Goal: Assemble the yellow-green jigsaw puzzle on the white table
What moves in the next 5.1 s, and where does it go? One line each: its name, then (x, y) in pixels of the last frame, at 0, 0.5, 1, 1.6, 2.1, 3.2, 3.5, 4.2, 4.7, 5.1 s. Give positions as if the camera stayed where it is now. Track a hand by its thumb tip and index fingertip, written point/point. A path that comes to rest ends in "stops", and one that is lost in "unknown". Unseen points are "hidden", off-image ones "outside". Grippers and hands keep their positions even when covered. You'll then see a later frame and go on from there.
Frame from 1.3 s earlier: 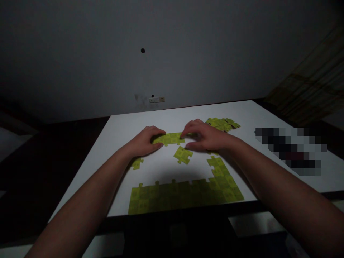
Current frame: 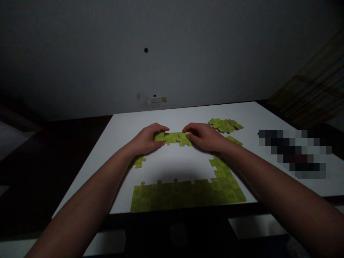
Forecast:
yellow-green puzzle piece: (184, 139) (182, 141) (181, 141) (192, 135) (190, 134) (190, 144) stops
yellow-green puzzle piece: (234, 141) (234, 141) (234, 141) (234, 141) (234, 141) (234, 141) (234, 141) (230, 144) (183, 133) (180, 131)
left hand: (164, 142)/(169, 131) (168, 143)/(172, 133) (165, 143)/(170, 140) (172, 142)/(165, 133) (169, 143)/(165, 135) (163, 139)/(160, 133) (163, 139)/(160, 133) (163, 139)/(160, 132) (163, 144)/(160, 134) (164, 143)/(161, 133)
right hand: (188, 135)/(182, 134) (185, 137)/(180, 134) (187, 138)/(180, 135) (195, 131)/(189, 130) (191, 128)/(188, 129) (228, 123)/(226, 124) (248, 145)/(228, 135) (233, 151)/(224, 141) (185, 128)/(181, 128) (183, 127)/(181, 127)

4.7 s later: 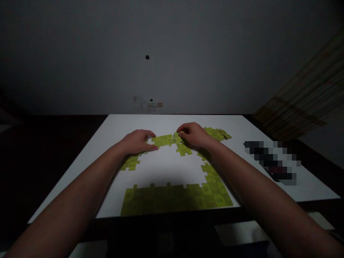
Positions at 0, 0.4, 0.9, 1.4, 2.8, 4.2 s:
right hand: (180, 133)/(177, 133) (179, 132)/(176, 132) (178, 133)/(175, 134) (179, 141)/(174, 132) (182, 153)/(180, 147) (174, 143)/(167, 140)

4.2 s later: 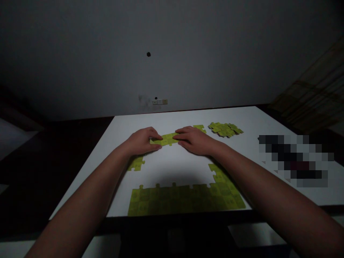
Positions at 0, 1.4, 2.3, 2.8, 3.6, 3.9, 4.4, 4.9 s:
yellow-green puzzle piece: (199, 128) (200, 128) (195, 125) (175, 138) (170, 141) (155, 140) (158, 140) (158, 141)
left hand: (161, 147)/(163, 140) (155, 140)/(159, 134) (163, 146)/(163, 136) (172, 149)/(169, 130) (172, 151)/(172, 134) (158, 148)/(156, 136) (159, 148)/(159, 137) (162, 147)/(161, 137)
right hand: (179, 142)/(172, 139) (204, 130)/(198, 127) (194, 122)/(193, 120) (176, 135)/(176, 131) (173, 135)/(174, 135) (180, 132)/(178, 132) (180, 136)/(177, 135) (177, 150)/(172, 146)

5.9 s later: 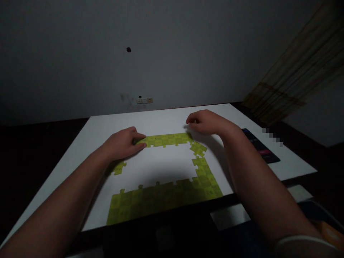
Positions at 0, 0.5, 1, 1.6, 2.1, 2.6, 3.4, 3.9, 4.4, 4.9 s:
joined yellow-green puzzle strip: (157, 140) (157, 140) (157, 140) (157, 140) (165, 144) (165, 143) stops
left hand: (146, 144)/(146, 139) (148, 143)/(145, 139) (152, 144)/(150, 137) (157, 146)/(155, 137) stops
right hand: (189, 127)/(186, 126) (195, 143)/(195, 138) (192, 150)/(199, 147) (197, 143)/(196, 138) (200, 150)/(198, 143) (200, 151)/(195, 146) (195, 153)/(198, 147) (194, 150)/(198, 143) (195, 151)/(194, 147) (193, 152)/(194, 150)

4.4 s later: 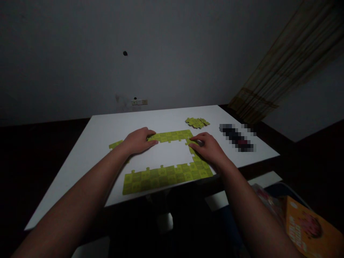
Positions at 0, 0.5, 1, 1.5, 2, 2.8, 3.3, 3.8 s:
left hand: (157, 141)/(155, 135) (158, 141)/(155, 135) (158, 141)/(155, 135) (158, 141)/(154, 134) (159, 141)/(154, 135) (150, 145)/(149, 135) (153, 140)/(152, 134) (151, 138)/(152, 132)
right hand: (190, 144)/(190, 141) (189, 144)/(189, 143) (191, 144)/(189, 143) (191, 144)/(188, 138) (189, 146)/(187, 138) (187, 152)/(186, 137) stops

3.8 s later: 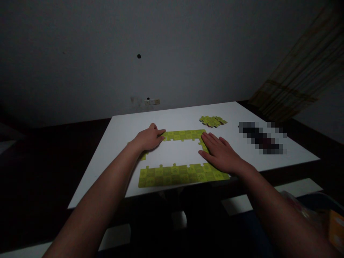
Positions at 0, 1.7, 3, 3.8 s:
left hand: (164, 137)/(164, 131) (151, 132)/(156, 129) (156, 128)/(158, 127) (159, 129)/(158, 122)
right hand: (200, 151)/(199, 135) (199, 150)/(199, 135) (198, 151)/(197, 134) (206, 135)/(199, 129)

